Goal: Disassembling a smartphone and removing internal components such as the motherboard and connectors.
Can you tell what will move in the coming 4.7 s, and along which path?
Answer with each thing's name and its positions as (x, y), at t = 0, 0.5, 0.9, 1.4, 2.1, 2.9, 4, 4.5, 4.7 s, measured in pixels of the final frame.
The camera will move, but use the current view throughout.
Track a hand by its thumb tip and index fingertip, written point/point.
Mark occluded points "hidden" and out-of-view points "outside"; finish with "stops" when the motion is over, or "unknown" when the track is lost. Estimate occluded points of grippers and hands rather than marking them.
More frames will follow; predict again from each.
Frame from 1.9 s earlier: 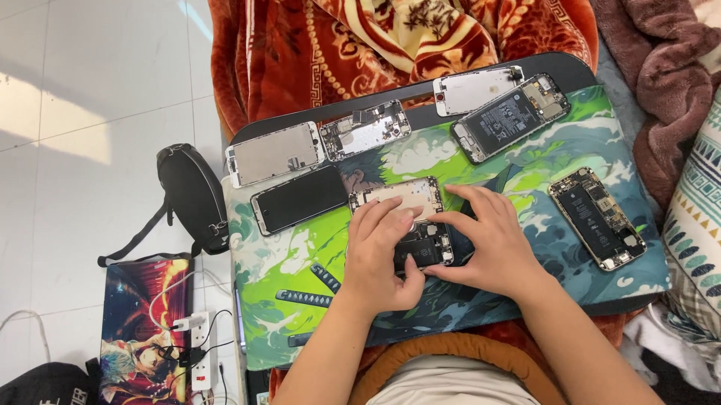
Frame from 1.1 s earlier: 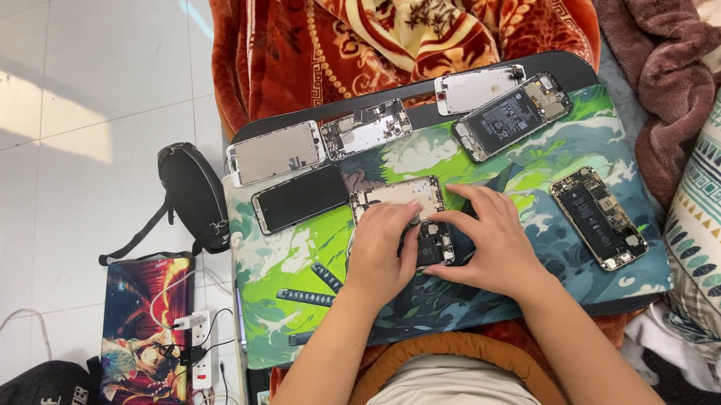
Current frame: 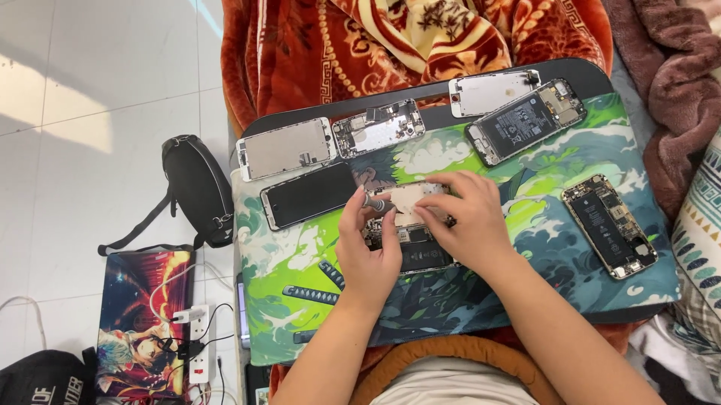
small silver precision screwdriver: (376, 204) (420, 223) (448, 232) (448, 235) (455, 240) hidden hidden hidden hidden
left hand: (391, 214)/(358, 188) (430, 234)/(409, 203) (450, 241)/(450, 214) (450, 242)/(457, 214) (450, 243)/(466, 220) (438, 273)/(474, 235) (443, 274)/(467, 242) (446, 272)/(468, 238) (452, 251)/(468, 225)
right hand: (421, 208)/(420, 208) (449, 277)/(452, 219) (447, 272)/(450, 218) (447, 272)/(448, 221) (446, 272)/(449, 224) (443, 271)/(445, 222) (451, 271)/(448, 224) stops

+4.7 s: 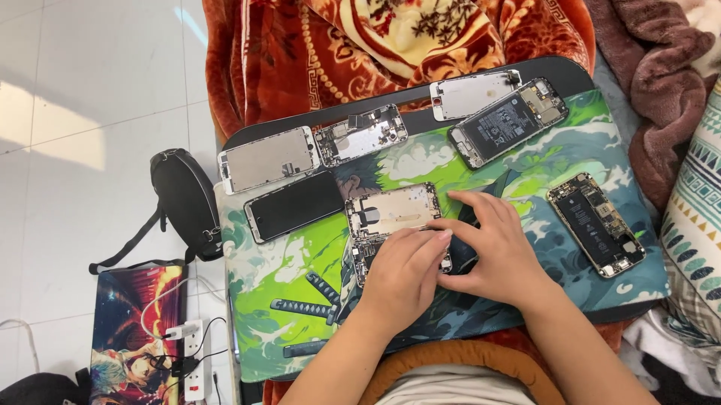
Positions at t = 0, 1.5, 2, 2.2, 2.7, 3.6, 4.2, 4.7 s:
small silver precision screwdriver: hidden (401, 228) (431, 241) (437, 243) hidden hidden hidden hidden
left hand: (436, 253)/(449, 227) (414, 242)/(386, 212) (434, 249)/(432, 218) (433, 253)/(442, 224) (431, 278)/(452, 242) (435, 277)/(456, 246) (434, 279)/(453, 245) (430, 280)/(446, 244)

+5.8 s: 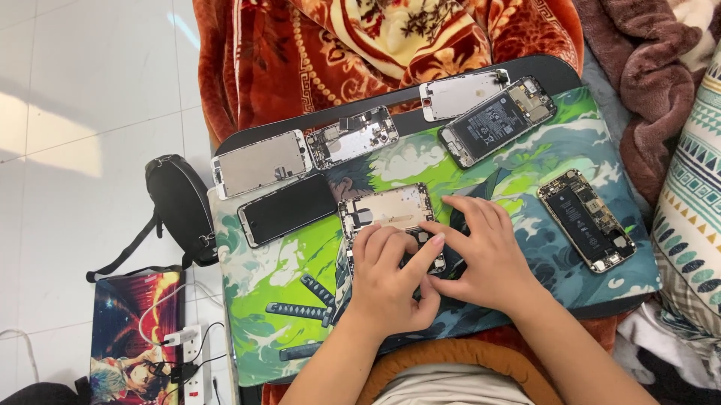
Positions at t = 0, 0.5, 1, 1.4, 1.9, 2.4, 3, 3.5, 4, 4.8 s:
small silver precision screwdriver: hidden (418, 245) (397, 241) (353, 231) (360, 233) (430, 256) hidden hidden hidden hidden
left hand: (425, 277)/(441, 239) (418, 249)/(420, 227) (402, 245)/(382, 226) (369, 239)/(332, 221) (379, 243)/(344, 222) (439, 263)/(435, 236) (434, 304)/(458, 280) (426, 294)/(450, 261) (428, 297)/(449, 273) (426, 290)/(449, 263)
right hand: (429, 273)/(424, 224) (427, 277)/(423, 226) (426, 242)/(424, 242) (395, 221)/(391, 218) (431, 264)/(431, 230) (434, 274)/(425, 228) (440, 274)/(427, 228) (434, 275)/(426, 227) stops

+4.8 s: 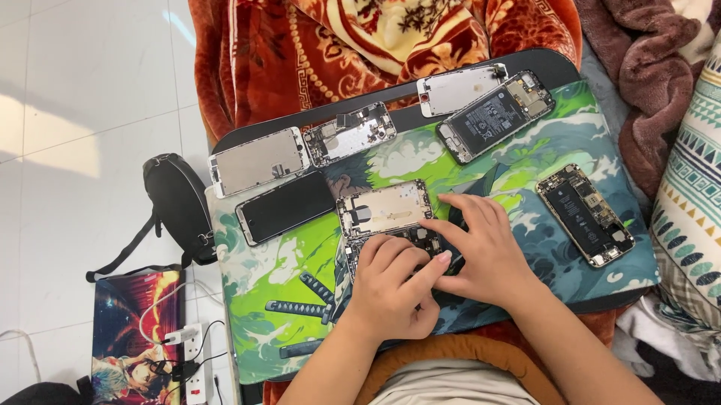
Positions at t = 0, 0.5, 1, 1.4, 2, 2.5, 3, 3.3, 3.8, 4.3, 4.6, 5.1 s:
small silver precision screwdriver: hidden (436, 260) (409, 246) (404, 243) (336, 226) (363, 226) (420, 229) (426, 234) hidden hidden hidden hidden
left hand: (426, 286)/(448, 258) (438, 265)/(436, 246) (421, 255)/(403, 233) (418, 248)/(395, 226) (360, 230)/(311, 214) (382, 235)/(343, 214) (429, 236)/(419, 207) (431, 238)/(428, 211) (421, 262)/(448, 224) (424, 270)/(450, 225) stops
right hand: (434, 269)/(425, 224) (434, 270)/(425, 224) (434, 261)/(437, 254) (432, 253)/(428, 250) (392, 217)/(391, 215) (430, 267)/(426, 226) (431, 271)/(429, 222) (432, 271)/(429, 220) (428, 272)/(425, 220) (432, 271)/(429, 223) (432, 270)/(425, 223) (431, 271)/(423, 224)

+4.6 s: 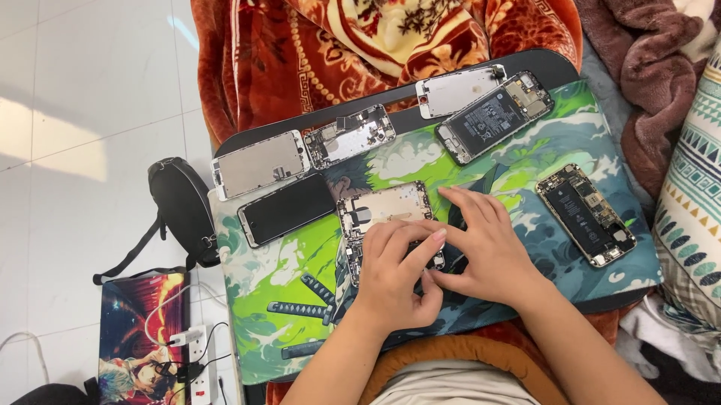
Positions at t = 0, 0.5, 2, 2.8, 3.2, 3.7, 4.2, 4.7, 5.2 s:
small silver precision screwdriver: hidden hidden (409, 232) (352, 221) (372, 224) (426, 241) hidden hidden hidden
left hand: (423, 273)/(451, 227) (422, 273)/(448, 224) (419, 241)/(397, 213) (371, 228)/(331, 209) (389, 235)/(355, 213) (433, 251)/(426, 222) (434, 265)/(446, 239) (425, 289)/(445, 251) (431, 283)/(448, 250)
right hand: (432, 271)/(424, 225) (431, 272)/(423, 225) (437, 246)/(434, 242) (399, 220)/(393, 217) (439, 245)/(434, 222) (435, 274)/(429, 221) stops

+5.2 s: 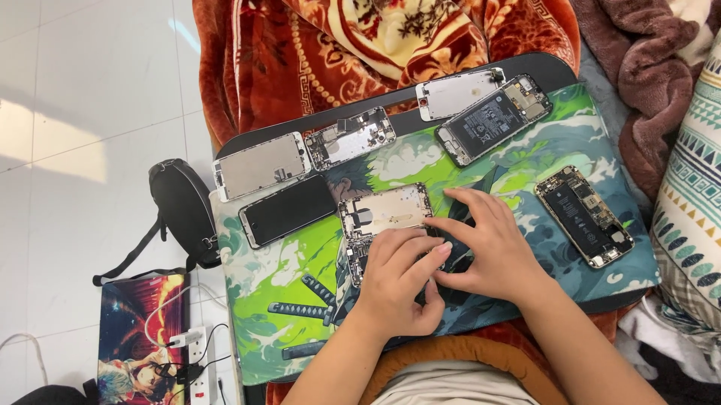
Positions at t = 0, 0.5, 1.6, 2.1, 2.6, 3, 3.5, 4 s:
small silver precision screwdriver: hidden hidden (360, 234) (353, 233) (408, 232) (429, 240) (438, 246) hidden
left hand: (431, 281)/(448, 248) (436, 274)/(455, 248) (380, 240)/(338, 228) (372, 237)/(331, 227) (417, 241)/(400, 218) (435, 249)/(428, 220) (438, 252)/(445, 227) (429, 284)/(449, 247)
right hand: (437, 271)/(429, 223) (442, 271)/(429, 222) (413, 225)/(409, 225) (411, 208)/(409, 209) (434, 271)/(430, 220) stops

